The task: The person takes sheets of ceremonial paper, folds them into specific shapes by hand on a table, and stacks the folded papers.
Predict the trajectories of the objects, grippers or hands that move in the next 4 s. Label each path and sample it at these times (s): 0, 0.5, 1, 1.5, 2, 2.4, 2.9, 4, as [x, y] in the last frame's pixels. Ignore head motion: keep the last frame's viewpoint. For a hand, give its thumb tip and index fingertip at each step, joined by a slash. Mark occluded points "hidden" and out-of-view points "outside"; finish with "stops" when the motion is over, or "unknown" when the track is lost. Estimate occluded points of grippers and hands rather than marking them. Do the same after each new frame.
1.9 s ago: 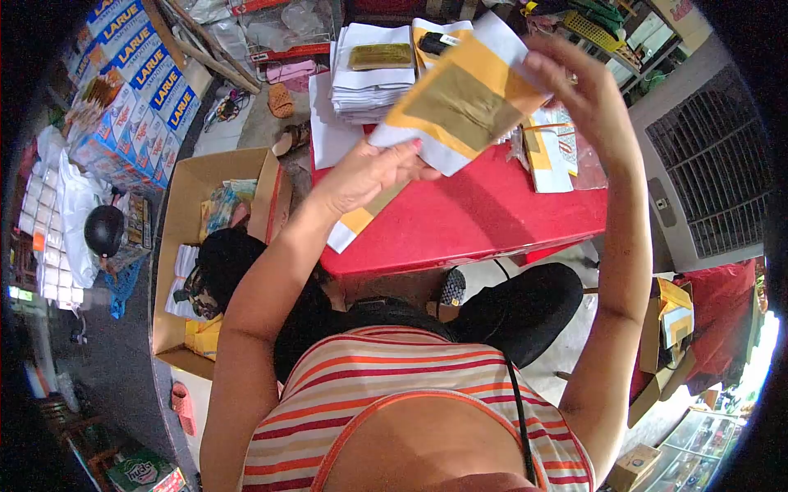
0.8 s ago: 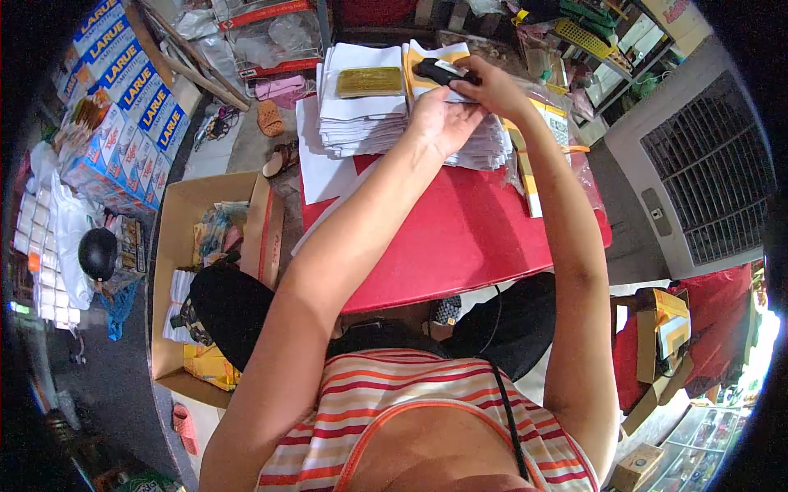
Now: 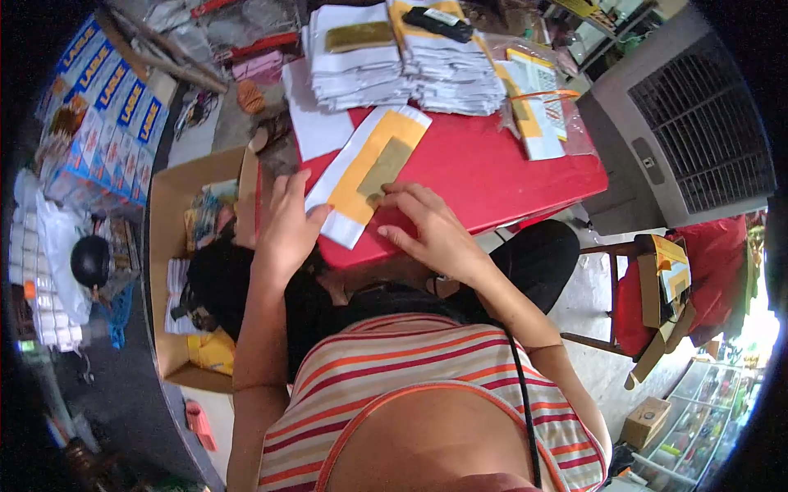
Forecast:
left hand: [323, 207]/[303, 172] [368, 225]/[367, 194] [377, 226]/[376, 201] [275, 186]/[192, 31] [408, 57]/outside [626, 143]/[659, 22] [434, 131]/[439, 15] [344, 215]/[357, 203]
right hand: [383, 232]/[383, 202] [398, 235]/[405, 201] [393, 244]/[398, 205] [391, 250]/[395, 211] [393, 248]/[396, 210] [391, 250]/[395, 213] [392, 249]/[396, 209] [381, 246]/[371, 218]

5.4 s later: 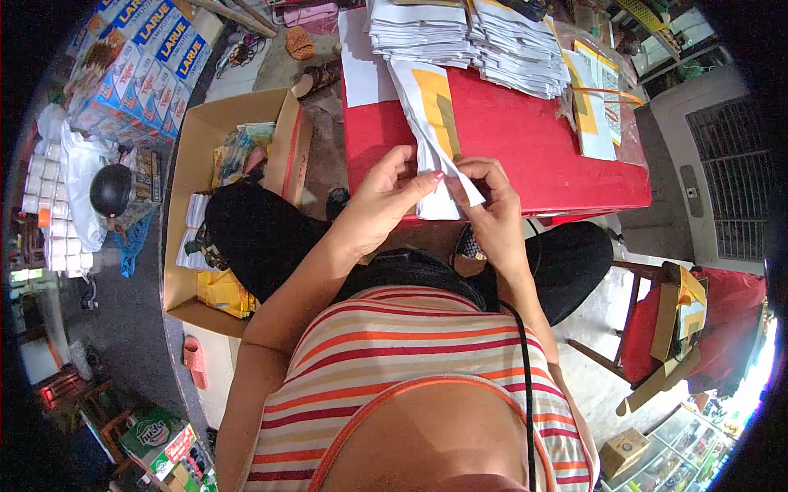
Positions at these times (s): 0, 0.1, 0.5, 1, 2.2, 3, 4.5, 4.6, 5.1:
left hand: [437, 176]/[435, 158] [433, 171]/[432, 155] [444, 176]/[434, 155] [427, 163]/[431, 159] [441, 170]/[433, 153] [443, 169]/[435, 152] [429, 165]/[431, 156] stops
right hand: [449, 186]/[455, 173] [456, 182]/[455, 174] [427, 219]/[452, 172] [451, 189]/[456, 177] [444, 203]/[453, 178] [437, 208]/[462, 167] [451, 186]/[461, 179] [448, 193]/[465, 170] [445, 166]/[464, 156]

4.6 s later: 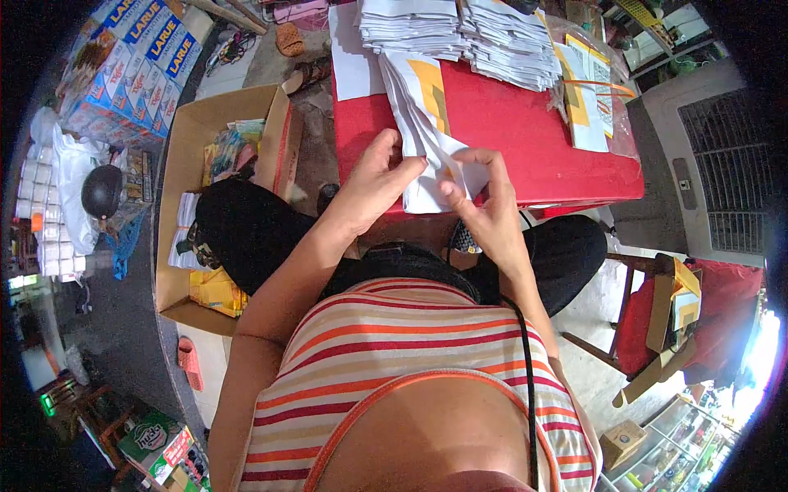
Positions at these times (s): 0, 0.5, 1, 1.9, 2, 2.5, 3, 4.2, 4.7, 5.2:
bundle of yellow and gold joss paper: [421, 130] [418, 134] [400, 135] [404, 142] [404, 142] [404, 142] [404, 142] [387, 131] [381, 133] [381, 133]
thin joss paper sheets with pale orange print: hidden [445, 126] [441, 136] [438, 139] [440, 141] [444, 140] [458, 145] [460, 145] [465, 147] [472, 149]
left hand: [423, 159]/[423, 146] [426, 156]/[421, 137] [381, 154]/[360, 110] [351, 81]/[347, 58] [362, 80]/[360, 59] [378, 77]/[377, 57] [446, 129]/[416, 87] [450, 159]/[449, 120] [402, 162]/[441, 144] [467, 186]/[492, 168]
right hand: [439, 184]/[456, 161] [436, 157]/[455, 147] [482, 176]/[482, 153] [486, 184]/[486, 153] [488, 186]/[487, 155] [492, 185]/[493, 153] [497, 180]/[497, 159] [506, 177]/[510, 154] [514, 177]/[516, 155] [529, 180]/[520, 153]

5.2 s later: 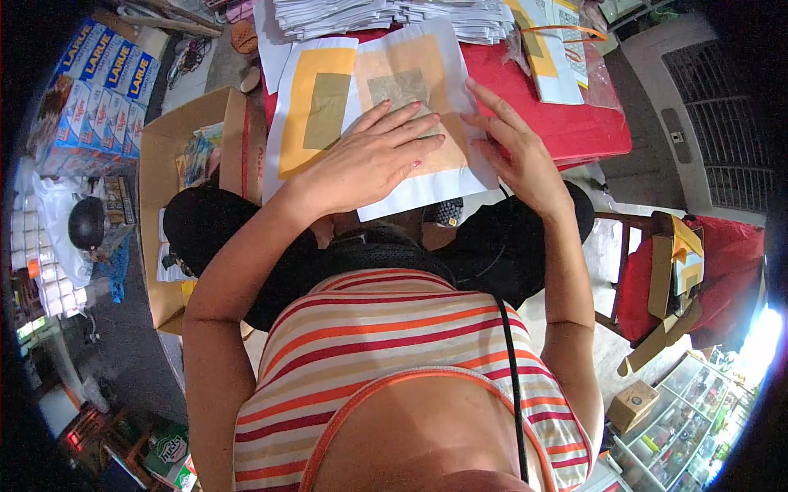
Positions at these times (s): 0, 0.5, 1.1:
left hand: [413, 161]/[439, 137] [421, 136]/[446, 123] [423, 127]/[448, 119]
right hand: [485, 144]/[469, 115] [506, 164]/[475, 135] [493, 176]/[470, 156]

